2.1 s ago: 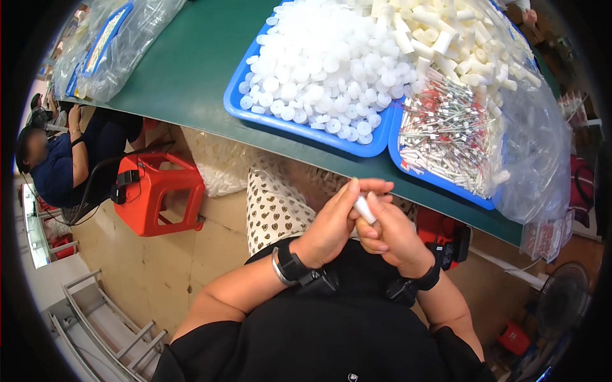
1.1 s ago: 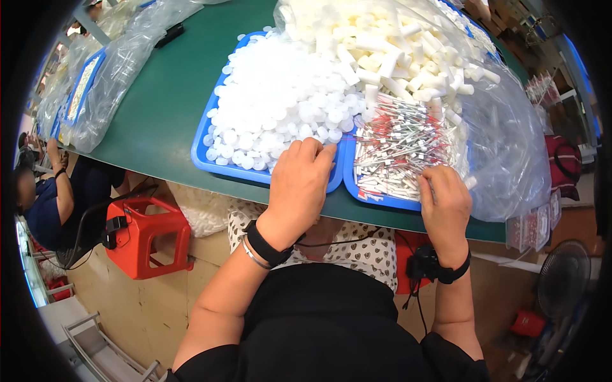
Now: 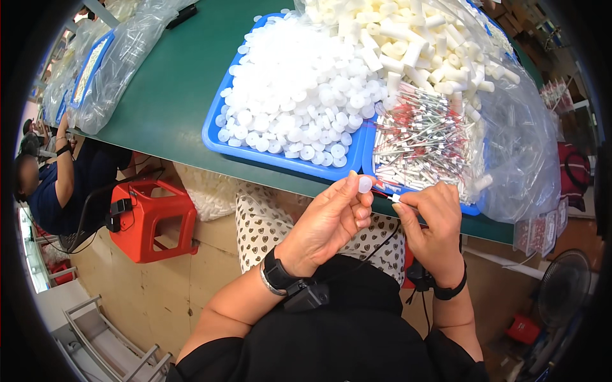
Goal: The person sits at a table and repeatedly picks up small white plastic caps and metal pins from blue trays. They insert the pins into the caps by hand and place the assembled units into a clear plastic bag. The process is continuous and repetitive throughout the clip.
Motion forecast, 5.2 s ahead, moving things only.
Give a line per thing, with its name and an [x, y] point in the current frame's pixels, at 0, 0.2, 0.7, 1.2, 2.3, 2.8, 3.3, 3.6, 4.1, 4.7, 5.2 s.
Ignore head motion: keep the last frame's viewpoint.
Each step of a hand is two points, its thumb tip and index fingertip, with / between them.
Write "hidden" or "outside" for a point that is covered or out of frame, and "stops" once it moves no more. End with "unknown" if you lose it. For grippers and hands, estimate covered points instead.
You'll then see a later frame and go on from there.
round white plastic cap: [364, 184] [368, 187] [370, 187] [384, 197] [372, 192] [362, 173] [379, 187] [380, 189] [378, 192] [385, 192] [392, 197]
metal pin with red tip: [394, 198] [398, 193] [394, 203] [391, 200] [386, 207] [384, 182] [390, 194] [387, 195] [392, 210] [398, 214] [402, 227]
white cylindrical sleeve: hidden hidden hidden hidden hidden hidden hidden hidden [472, 112] [458, 158] [404, 208]
left hand: [348, 172]/[373, 182] [354, 175]/[375, 185] [358, 176]/[377, 185] [373, 193]/[388, 194] [361, 188]/[373, 189] [351, 173]/[361, 160] [372, 188]/[382, 174] [373, 193]/[382, 178] [370, 188]/[383, 182] [375, 183]/[392, 181] [391, 202]/[398, 184]
right hand: [399, 207]/[407, 204] [404, 202]/[410, 198] [404, 210]/[408, 201] [394, 210]/[399, 206] [424, 181]/[420, 172] [418, 195]/[422, 189] [405, 197]/[400, 204] [394, 200]/[392, 207] [479, 118]/[480, 112] [462, 170]/[462, 159] [413, 215]/[418, 203]

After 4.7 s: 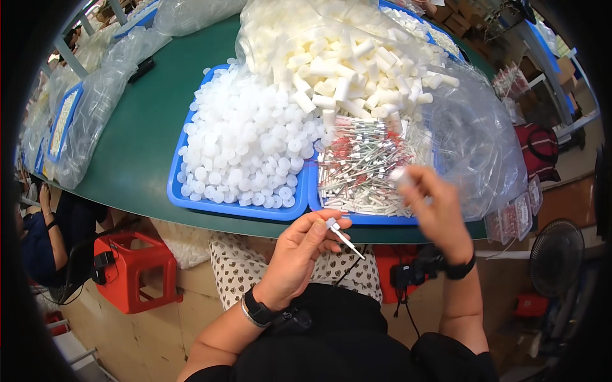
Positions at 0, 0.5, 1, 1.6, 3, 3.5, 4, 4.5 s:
round white plastic cap: [331, 223] [340, 226] [332, 236] [311, 230] [317, 247] [310, 247] [307, 244] [297, 250]
metal pin with red tip: [346, 241] [353, 251] [360, 260] [347, 239] hidden hidden hidden hidden
white cylindrical sleeve: [400, 177] [353, 234] [346, 248] [330, 234] [329, 246] [324, 247] [318, 251] [307, 259]
clear plastic tube: hidden hidden hidden [359, 236] hidden hidden hidden [322, 272]
left hand: [318, 218]/[337, 211] [339, 231]/[344, 213] [342, 245]/[344, 225] [321, 222]/[332, 227] [317, 232]/[344, 212] [304, 226]/[333, 211] [293, 231]/[329, 219] [280, 234]/[316, 223]
right hand: [405, 187]/[404, 176] [362, 239]/[366, 227] [421, 156]/[428, 146] [368, 244]/[362, 224] [329, 253]/[331, 235] [317, 252]/[322, 238] [311, 256]/[314, 246] [313, 244]/[298, 268]

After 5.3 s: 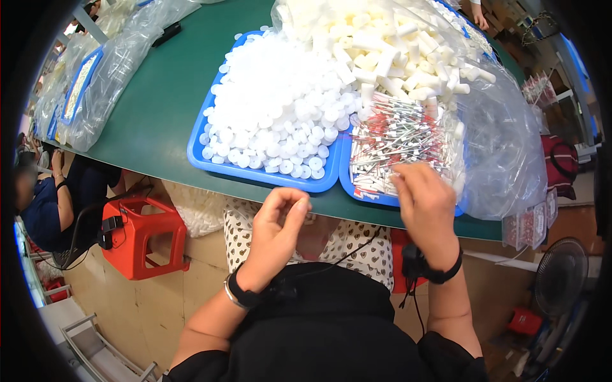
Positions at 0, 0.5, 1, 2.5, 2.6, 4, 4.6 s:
round white plastic cap: hidden hidden hidden [356, 203] [356, 203] [351, 194] [348, 189]
metal pin with red tip: hidden hidden [459, 157] [363, 204] [363, 205] [371, 203] [368, 197]
left hand: [304, 202]/[306, 198] [318, 172]/[320, 158] [333, 169]/[334, 158] [346, 194]/[359, 192] [346, 196]/[359, 193] [342, 189]/[356, 183] [338, 185]/[354, 178]
right hand: [396, 180]/[401, 170] [417, 172]/[425, 171] [454, 161]/[455, 151] [371, 213]/[372, 206] [370, 214]/[371, 207] [438, 187]/[435, 179] [397, 209]/[401, 204]

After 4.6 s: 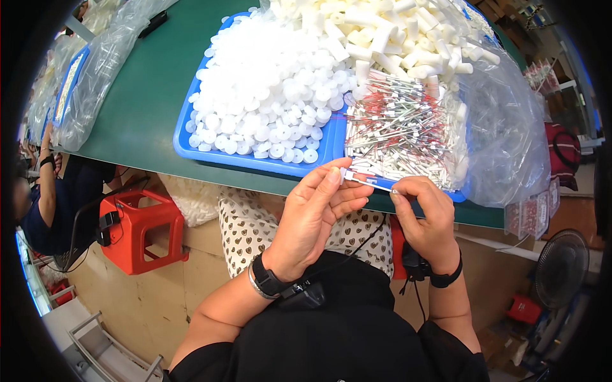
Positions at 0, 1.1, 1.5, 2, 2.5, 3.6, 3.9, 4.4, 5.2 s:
round white plastic cap: [343, 174] [357, 193] [350, 191] [352, 192] [364, 205] [352, 205] [344, 210] [340, 204] [339, 197]
metal pin with red tip: [365, 182] [363, 197] [367, 206] [368, 208] [375, 225] [382, 232] [379, 231] [376, 219] [378, 210]
white cylindrical sleeve: hidden hidden hidden [443, 83] [388, 202] [368, 218] [361, 221] [357, 211] [360, 205]
left hand: [332, 170]/[350, 161] [352, 194]/[363, 181] [341, 187]/[356, 179] [343, 185]/[360, 182] [359, 206]/[374, 196] [362, 211]/[365, 200] [360, 209]/[363, 207] [357, 200]/[361, 204] [355, 189]/[363, 196]
right hand: [397, 195]/[400, 189] [363, 208]/[366, 201] [453, 102]/[454, 95] [442, 91]/[443, 78] [394, 207]/[381, 192] [465, 140]/[470, 140] [472, 146]/[478, 141] [474, 173]/[481, 167] [475, 182]/[477, 166]

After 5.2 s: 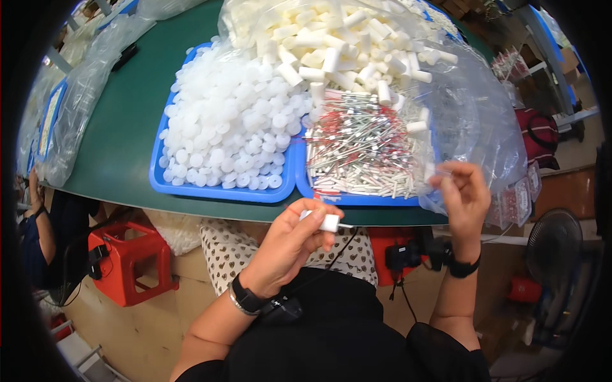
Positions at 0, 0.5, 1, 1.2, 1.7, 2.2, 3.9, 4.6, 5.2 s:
round white plastic cap: [305, 217] [302, 215] [314, 232] [315, 241] [309, 232] [296, 230] hidden hidden hidden
white cylindrical sleeve: [326, 223] [323, 216] [329, 231] [329, 239] [321, 231] [311, 231] [282, 242] hidden hidden
clear plastic tube: [437, 179] [348, 221] hidden hidden hidden hidden hidden hidden hidden
left hand: [319, 208]/[329, 214] [315, 204]/[324, 206] [341, 240]/[342, 211] [345, 245]/[349, 210] [307, 217]/[336, 200] [291, 213]/[319, 196] [271, 227]/[295, 226] [265, 207]/[264, 205] [278, 177]/[277, 166]
right hand: [442, 185]/[442, 169] [346, 233]/[352, 213] [337, 238]/[336, 225] [331, 242]/[329, 231] [319, 237]/[321, 221] [307, 238]/[307, 221] [282, 243]/[276, 240] [375, 192]/[378, 188] [347, 178]/[357, 178]

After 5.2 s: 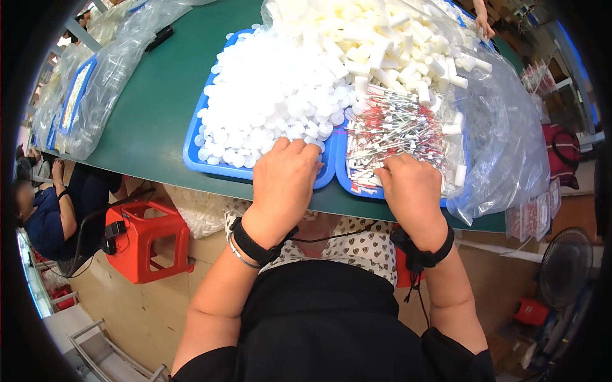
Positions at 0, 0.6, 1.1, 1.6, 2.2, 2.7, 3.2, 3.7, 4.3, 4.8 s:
round white plastic cap: hidden hidden hidden [344, 194] [354, 200] [351, 200] [339, 198] [349, 194] [348, 189] [357, 198]
metal pin with red tip: hidden hidden [442, 151] [394, 189] [375, 204] [357, 203] [354, 211] [367, 203] [368, 196] [365, 204]
left hand: [314, 166]/[315, 155] [312, 145]/[310, 131] [312, 138]/[308, 135] [330, 181]/[352, 177] [347, 194]/[358, 183] [344, 197]/[363, 193] [326, 190]/[343, 187] [339, 188]/[353, 182] [338, 185]/[351, 177] [349, 196]/[361, 185]
right hand: [381, 173]/[391, 174] [404, 156]/[399, 150] [447, 153]/[447, 145] [414, 184]/[408, 178] [378, 204]/[380, 200] [361, 211]/[363, 202] [440, 193]/[437, 184] [440, 176]/[442, 172] [394, 207]/[397, 201] [371, 210]/[368, 208]

